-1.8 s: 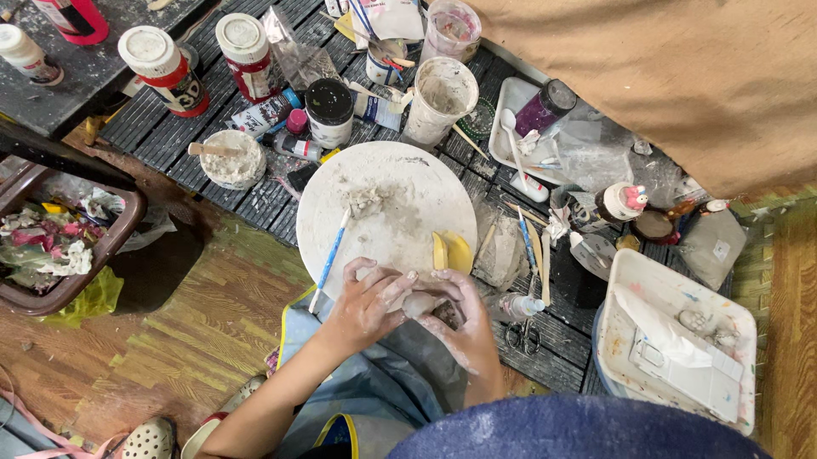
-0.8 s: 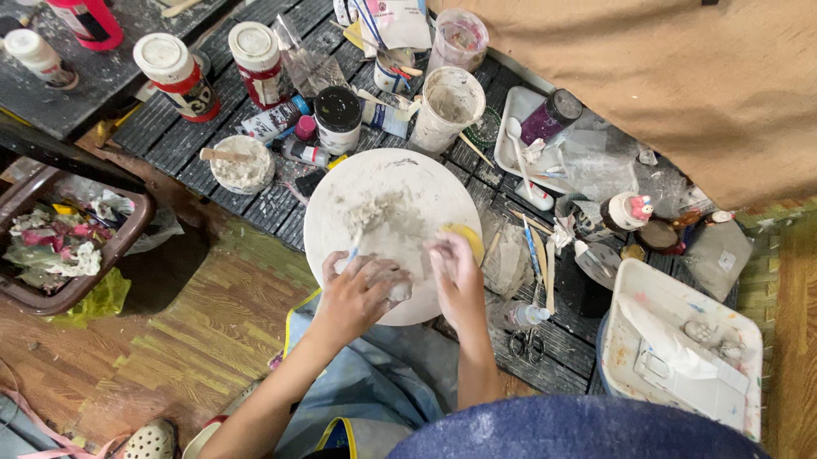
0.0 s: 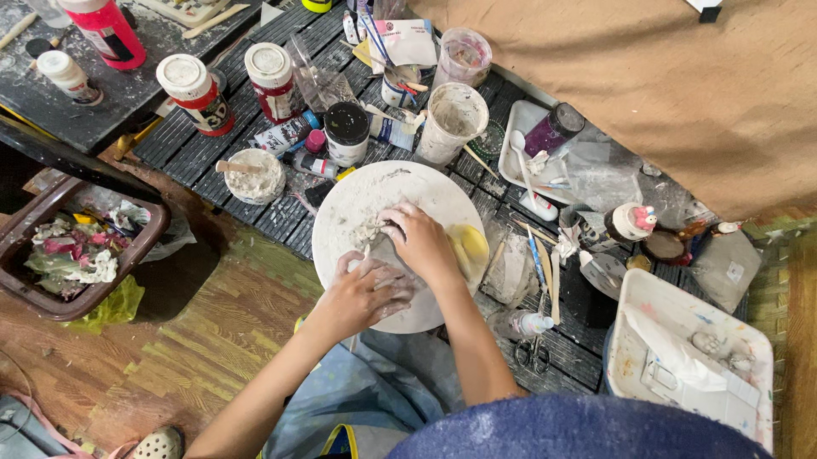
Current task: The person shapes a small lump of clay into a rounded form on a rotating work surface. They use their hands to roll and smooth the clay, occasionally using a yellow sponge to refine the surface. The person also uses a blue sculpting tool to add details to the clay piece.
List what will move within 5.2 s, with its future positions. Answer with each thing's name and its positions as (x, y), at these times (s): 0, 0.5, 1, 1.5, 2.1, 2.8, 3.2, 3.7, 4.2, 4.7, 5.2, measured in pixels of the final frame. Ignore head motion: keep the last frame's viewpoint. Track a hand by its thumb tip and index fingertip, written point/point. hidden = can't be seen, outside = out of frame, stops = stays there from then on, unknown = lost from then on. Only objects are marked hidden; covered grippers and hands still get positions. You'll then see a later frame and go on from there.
small rounded clay ball: (403, 286) hidden hidden hidden hidden (450, 268) stops
blue sculpting tool with white tips: (365, 255) (365, 316) (356, 307) (376, 218) (380, 209) stops
rough gray clay lump: (365, 233) (365, 233) (365, 233) (365, 233) (368, 256) (391, 270) (396, 261) hidden hidden hidden (380, 253)
left hand: (403, 311)/(410, 286) (374, 300)/(352, 267) (359, 304)/(338, 263) (382, 203)/(373, 179) (346, 263)/(350, 249) (375, 283)/(378, 270) (382, 295)/(385, 281) (412, 290)/(398, 244) (421, 260)/(403, 272) (389, 269)/(386, 232) (354, 260)/(356, 245)
right hand: (386, 228)/(384, 217) (413, 283)/(417, 258) (405, 281)/(410, 267) (402, 268)/(405, 262) (375, 261)/(378, 252) (386, 288)/(396, 261) (411, 297)/(424, 279) (407, 303)/(417, 292) (409, 302)/(421, 287) (411, 296)/(422, 280) (364, 268)/(369, 256)

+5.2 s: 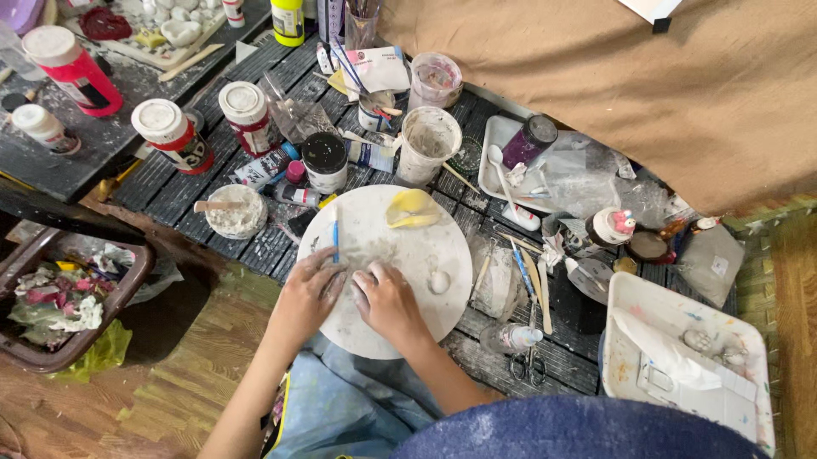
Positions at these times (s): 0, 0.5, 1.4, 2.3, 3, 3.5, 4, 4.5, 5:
small rounded clay ball: (438, 282) (438, 282) (438, 282) hidden (447, 291) (441, 322) (439, 328) (439, 328) (446, 326)
left hand: (342, 280)/(342, 266) (347, 275)/(350, 259) (393, 315)/(394, 298) (356, 319)/(349, 288) (368, 323)/(368, 299) (423, 335)/(421, 307) (420, 325)/(420, 319) (413, 343)/(421, 309) (416, 356)/(427, 332)
right hand: (352, 288)/(357, 275) (343, 291)/(355, 281) (443, 317)/(446, 310) (407, 300)/(405, 266) (452, 305)/(457, 284) (446, 341)/(455, 317) (441, 345)/(451, 323) (447, 342)/(450, 315) (454, 338)/(455, 312)

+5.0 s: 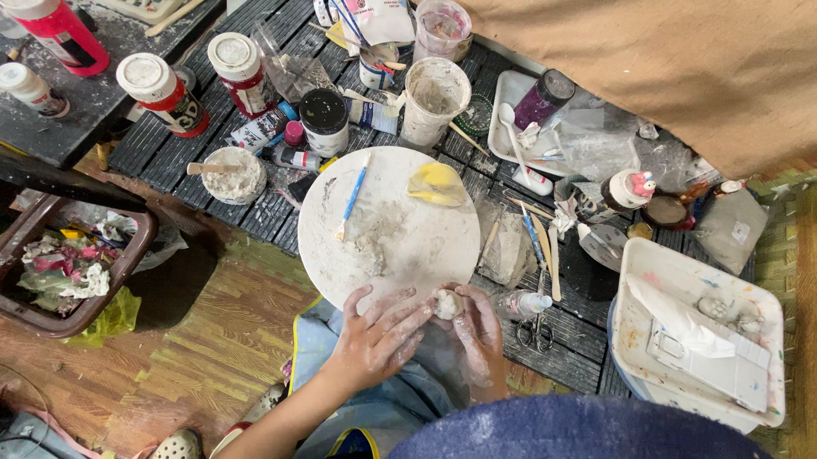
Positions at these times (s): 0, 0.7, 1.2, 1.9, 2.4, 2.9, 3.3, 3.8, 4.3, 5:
small rounded clay ball: (447, 303) (443, 303) (446, 304) (439, 298) (434, 301) (431, 306) (431, 310) stops
left hand: (416, 334)/(427, 310) (426, 331)/(427, 305) (424, 330)/(431, 315) (419, 344)/(435, 329) (411, 318)/(410, 269) (405, 310)/(416, 274) (405, 309)/(428, 292) (400, 308)/(424, 288) (389, 298)/(426, 294) (386, 289)/(434, 302)
right hand: (456, 315)/(457, 289) (451, 317)/(454, 291) (448, 319)/(455, 291) (441, 320)/(452, 295) (434, 321)/(459, 289) (428, 317)/(450, 291) (446, 298)/(455, 287) (435, 304)/(450, 284) (430, 316)/(449, 285) (422, 324)/(440, 302)

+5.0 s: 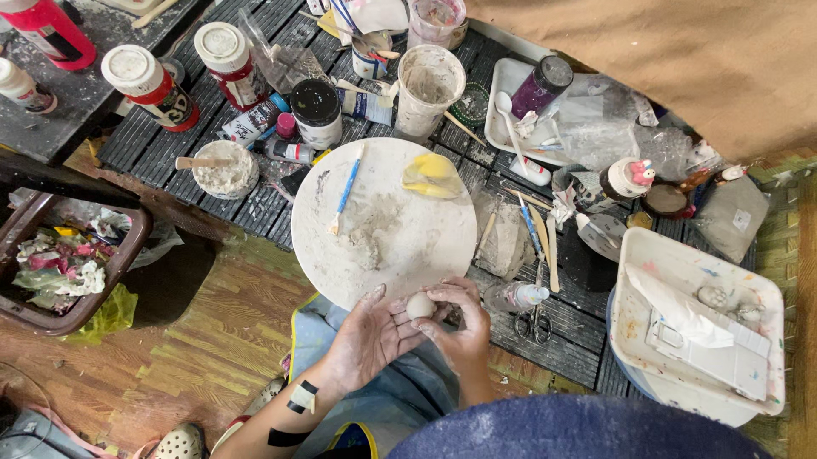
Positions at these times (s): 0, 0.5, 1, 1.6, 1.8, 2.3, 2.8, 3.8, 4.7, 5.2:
round white turntable: (383, 227) (383, 227) (383, 227) (383, 227) (383, 227) (383, 227) (383, 227) (383, 227) (395, 221) outside
small rounded clay ball: (420, 306) (412, 294) (418, 298) (417, 297) (421, 298) (423, 305) (432, 266) (426, 259) (405, 265) (394, 267)
rough gray clay lump: (365, 249) (365, 249) (365, 249) (365, 249) (365, 249) (365, 249) (365, 249) (354, 249) (341, 226) (341, 226)
left hand: (379, 285)/(428, 296) (378, 289)/(415, 277) (403, 343)/(404, 281) (401, 338)/(406, 279) (405, 346)/(413, 284) (409, 348)/(420, 289) (380, 304)/(375, 255) (346, 265)/(351, 236) (363, 263)/(367, 244) (377, 276)/(381, 258)
right hand: (416, 319)/(434, 297) (437, 301)/(434, 279) (418, 307)/(432, 290) (413, 321)/(430, 286) (415, 315)/(431, 294) (435, 294)/(430, 292) (427, 283)/(438, 253) (368, 274)/(362, 238) (420, 282)/(420, 261) (405, 279)/(405, 260)

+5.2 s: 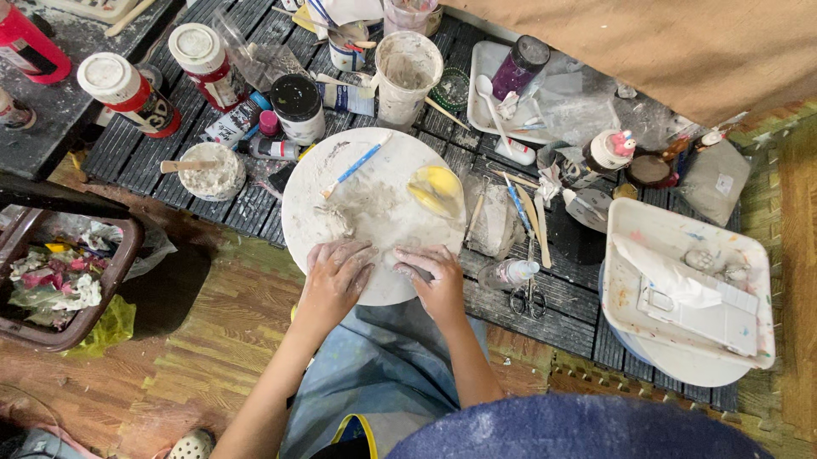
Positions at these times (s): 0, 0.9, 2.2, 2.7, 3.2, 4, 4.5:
small rounded clay ball: (387, 259) hidden (392, 239) stops
rough gray clay lump: (332, 223) (332, 223) (332, 223) (321, 129) (342, 234) (342, 207) (373, 223)
left hand: (370, 269)/(373, 251) (397, 284)/(404, 268) (363, 164)/(355, 119) (327, 140)/(312, 86) (338, 238)/(326, 212) (330, 221)/(324, 202) (349, 225)/(351, 216)
right hand: (398, 270)/(397, 252) (434, 260)/(428, 239) (405, 170)/(403, 159) (371, 149)/(372, 127) (349, 233)/(339, 204) (354, 200)/(348, 185) (385, 217)/(387, 211)

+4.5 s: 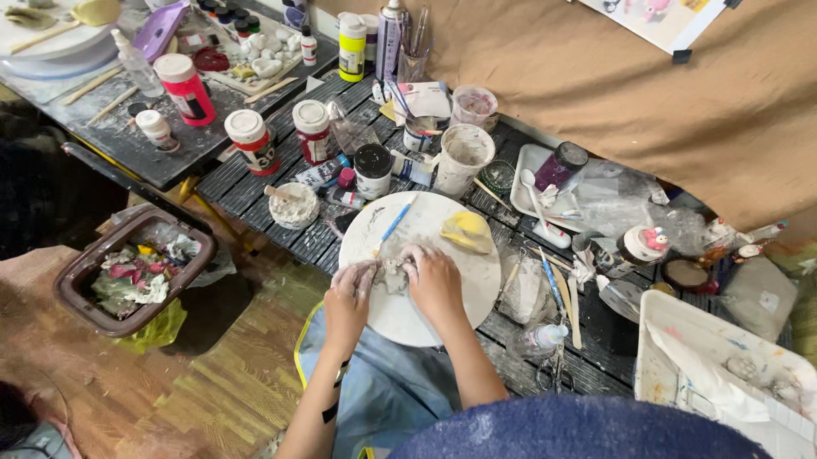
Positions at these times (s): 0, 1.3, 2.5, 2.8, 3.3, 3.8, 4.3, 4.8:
round white turntable: (419, 268) (419, 268) (374, 279) stops
small rounded clay ball: (407, 291) (407, 291) (407, 291) (407, 291) (374, 321) (384, 320) (379, 318) (387, 331)
blue sculpting tool with white tips: (394, 223) (339, 252) (472, 304) (445, 314) (443, 321) (446, 317) (395, 350) (421, 342)
rough gray clay lump: (393, 272) (329, 281) stops
left hand: (370, 274)/(373, 265) (324, 276)/(313, 259) (348, 321)/(346, 310) (344, 310)/(340, 295) (382, 338)/(365, 312) (372, 328)/(373, 315) (333, 329)/(339, 308) (387, 356)/(379, 316)
right hand: (404, 265)/(406, 260) (433, 294)/(436, 281) (451, 293)/(446, 290) (426, 308)/(425, 304) (428, 312)/(426, 311) (431, 308)/(430, 305) (388, 335)/(390, 312) (403, 336)/(407, 313)

